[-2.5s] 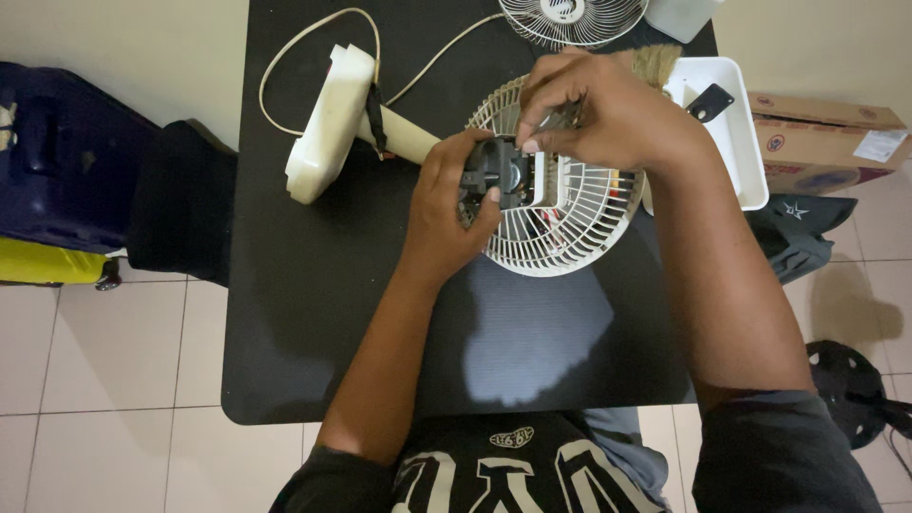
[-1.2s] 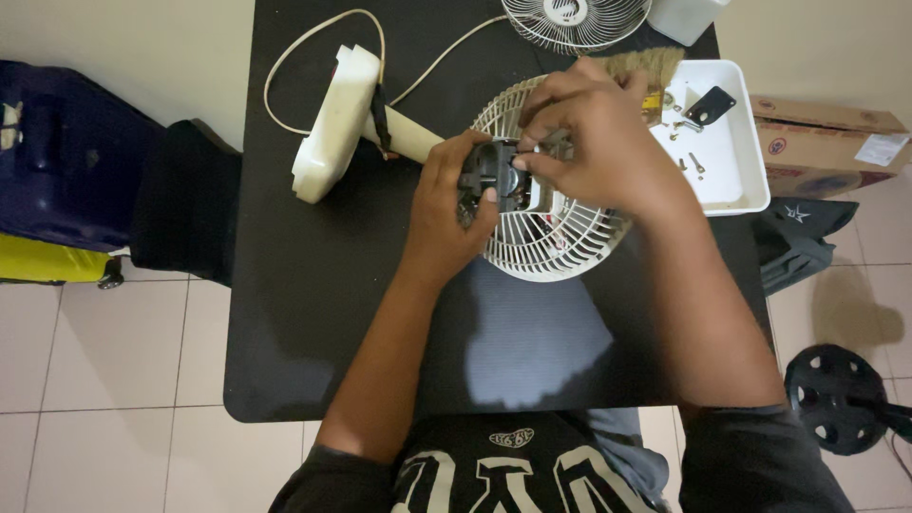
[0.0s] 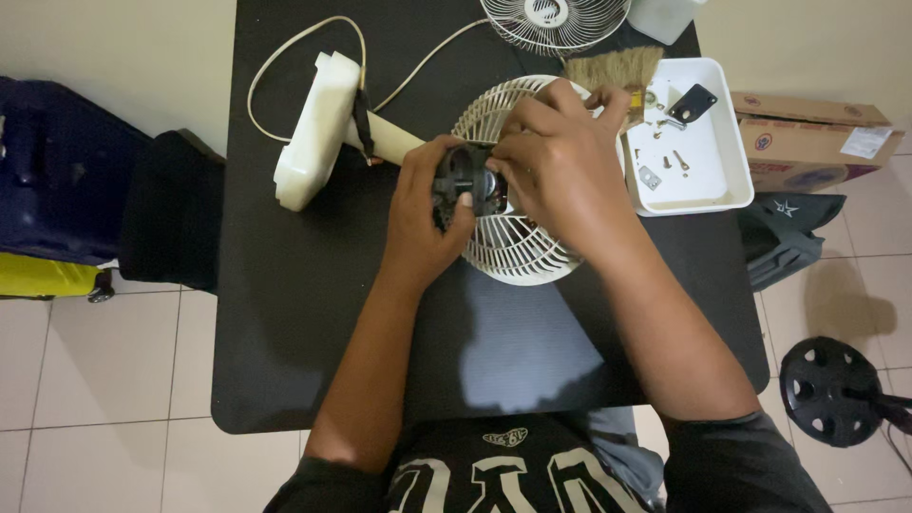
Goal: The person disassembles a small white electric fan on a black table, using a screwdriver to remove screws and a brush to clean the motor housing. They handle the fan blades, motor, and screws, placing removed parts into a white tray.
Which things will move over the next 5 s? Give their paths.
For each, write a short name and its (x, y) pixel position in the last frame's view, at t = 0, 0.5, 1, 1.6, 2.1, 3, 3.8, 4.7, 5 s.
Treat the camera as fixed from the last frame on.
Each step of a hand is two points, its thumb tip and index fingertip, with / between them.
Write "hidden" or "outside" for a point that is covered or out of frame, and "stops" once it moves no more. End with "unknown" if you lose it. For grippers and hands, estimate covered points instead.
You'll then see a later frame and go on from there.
small white electric fan: (459, 177) (457, 177) (459, 177) (462, 177) (462, 177) (465, 178) (468, 170) (478, 183) (477, 193)
long metal screw: (665, 162) (665, 162) (665, 162) (665, 162) (665, 162) (665, 162) hidden hidden (634, 145)
left hand: (465, 198)/(448, 139) (468, 195)/(450, 139) (469, 197)/(453, 136) (476, 197)/(457, 138) (473, 200)/(457, 142) (472, 200)/(459, 140) (471, 198)/(458, 142) (478, 205)/(474, 153) (480, 209)/(483, 160)
right hand: (491, 166)/(495, 158) (492, 169)/(498, 161) (498, 166)/(503, 155) (500, 174)/(506, 154) (501, 171)/(503, 155) (502, 180)/(498, 157) (685, 123)/(694, 123) (639, 162)/(633, 152) (642, 155)/(645, 144)

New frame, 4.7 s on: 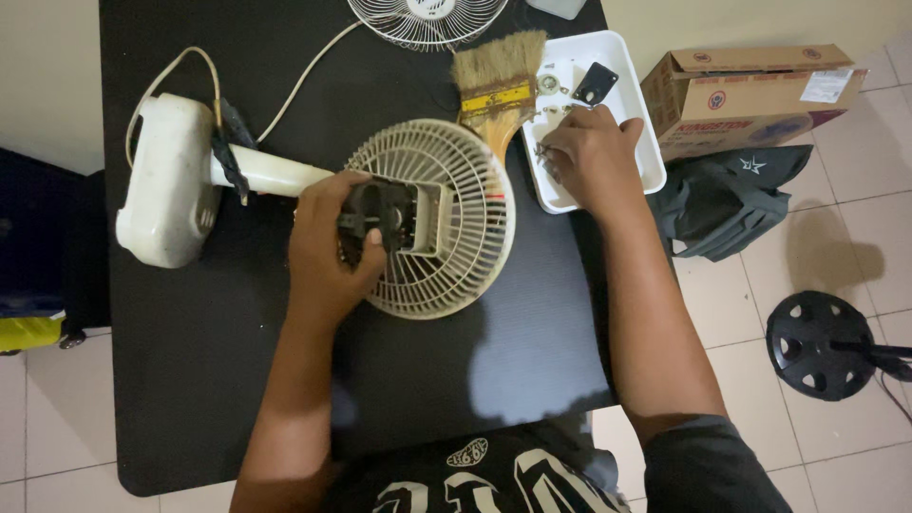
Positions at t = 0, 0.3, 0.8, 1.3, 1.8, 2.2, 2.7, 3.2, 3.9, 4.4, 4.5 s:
long metal screw: hidden (547, 142) (427, 210) (412, 199) (416, 201) (411, 196) (414, 191) (411, 186) stops
left hand: (373, 234)/(357, 180) (375, 238)/(368, 186) (384, 244)/(368, 189) (384, 236)/(366, 182) (381, 234)/(363, 180) (382, 231)/(361, 176) (383, 226)/(360, 173) (377, 220)/(357, 166) stops
right hand: (556, 158)/(549, 149) (554, 153)/(554, 142) (433, 224)/(430, 205) (414, 214)/(417, 203) (413, 219)/(414, 202) (414, 211)/(411, 203) (413, 206)/(415, 199) (411, 201)/(412, 193) (406, 197)/(405, 189) (412, 192)/(413, 183) (414, 192)/(413, 181)

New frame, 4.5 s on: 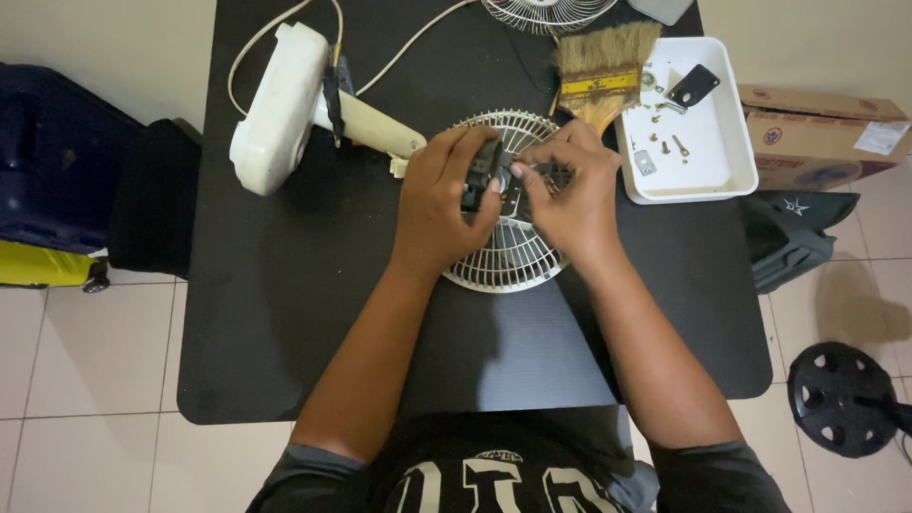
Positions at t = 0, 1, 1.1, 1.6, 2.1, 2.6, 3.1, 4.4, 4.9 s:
left hand: (495, 186)/(487, 131) (493, 184)/(488, 128) (493, 183)/(487, 127) (494, 183)/(490, 127) (496, 183)/(489, 126) (496, 183)/(489, 129) (496, 185)/(489, 128) (494, 184)/(487, 129) (463, 171)/(457, 131)
right hand: (523, 170)/(526, 159) (519, 167)/(522, 155) (519, 169)/(522, 161) (522, 170)/(521, 162) (520, 169)/(526, 161) (521, 170)/(520, 161) (521, 175)/(524, 161) (521, 167)/(522, 158) (610, 134)/(617, 129)

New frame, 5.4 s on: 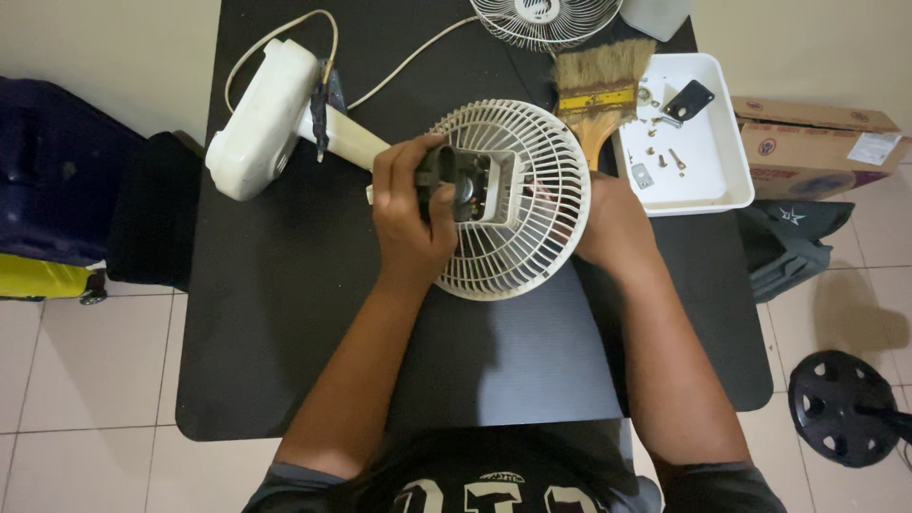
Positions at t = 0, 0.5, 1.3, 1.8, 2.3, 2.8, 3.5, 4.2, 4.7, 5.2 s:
small white electric fan: (447, 178) (444, 176) (433, 180) (429, 176) (427, 179) (430, 180) (426, 180) (425, 182) (423, 176) (430, 175)
screwdriver with stars-and-stripes handle: (561, 204) (623, 127) (558, 177) (562, 165) (566, 168) (566, 169) (566, 177) (565, 172) (563, 163) (559, 159)
left hand: (446, 178)/(434, 143) (461, 180)/(439, 138) (471, 179)/(438, 130) (457, 183)/(435, 134) (453, 195)/(433, 141) (453, 194)/(436, 143) (450, 201)/(436, 143) (449, 200)/(437, 142) (464, 186)/(440, 145) (454, 181)/(458, 147)
right hand: (545, 215)/(553, 191) (629, 146)/(639, 144) (571, 197)/(579, 168) (579, 186)/(594, 156) (593, 188)/(604, 162) (589, 188)/(600, 162) (587, 194)/(606, 168) (604, 163)/(613, 158) (610, 147)/(621, 152) (594, 165)/(616, 144)

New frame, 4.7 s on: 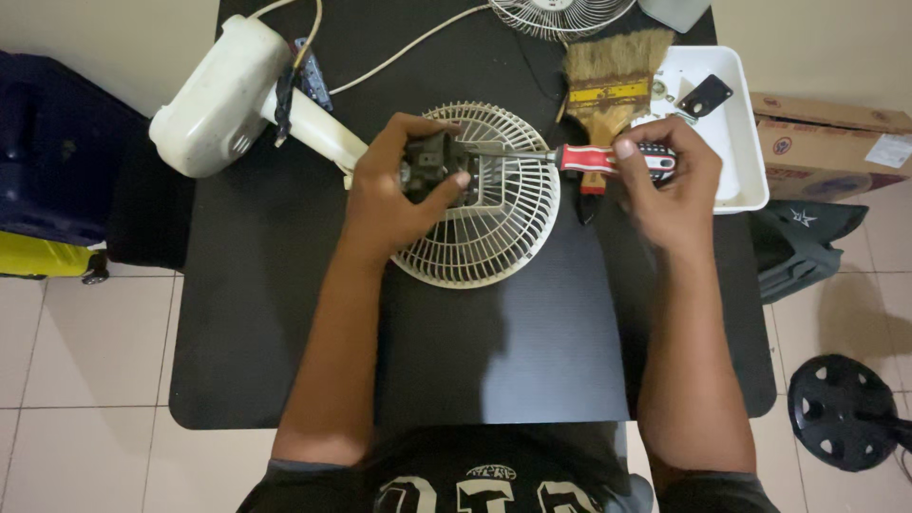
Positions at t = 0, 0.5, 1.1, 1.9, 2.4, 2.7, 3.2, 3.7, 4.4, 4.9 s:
left hand: (466, 177)/(442, 133) (455, 172)/(461, 137) (460, 163)/(469, 146) (456, 161)/(466, 144) (457, 165)/(468, 142) (455, 161)/(464, 141) (456, 163)/(463, 144) (455, 169)/(461, 145) (451, 171)/(458, 152) (452, 166)/(454, 143)
right hand: (616, 142)/(627, 147) (598, 160)/(621, 140) (600, 168)/(621, 145) (599, 153)/(609, 153) (604, 148)/(613, 144) (598, 161)/(623, 135) (593, 153)/(605, 138) (598, 159)/(611, 125) (588, 170)/(608, 134) (582, 169)/(597, 148)

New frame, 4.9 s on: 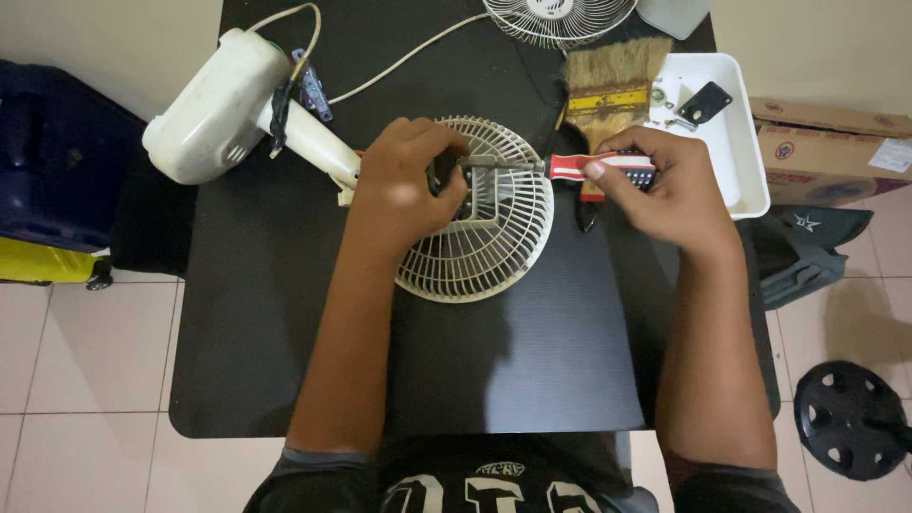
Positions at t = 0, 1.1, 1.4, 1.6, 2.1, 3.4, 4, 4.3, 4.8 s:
left hand: (459, 170)/(462, 147) (462, 186)/(446, 146) (453, 144)/(441, 150) (427, 134)/(434, 155) (420, 135)/(434, 151) (416, 133)/(430, 151) stops
right hand: (587, 172)/(601, 151) (580, 176)/(599, 143) (583, 178)/(601, 146) (580, 184)/(594, 151) (579, 180)/(591, 147) (586, 154)/(593, 154) (582, 168)/(589, 156) (571, 185)/(585, 152) (571, 172)/(582, 181)

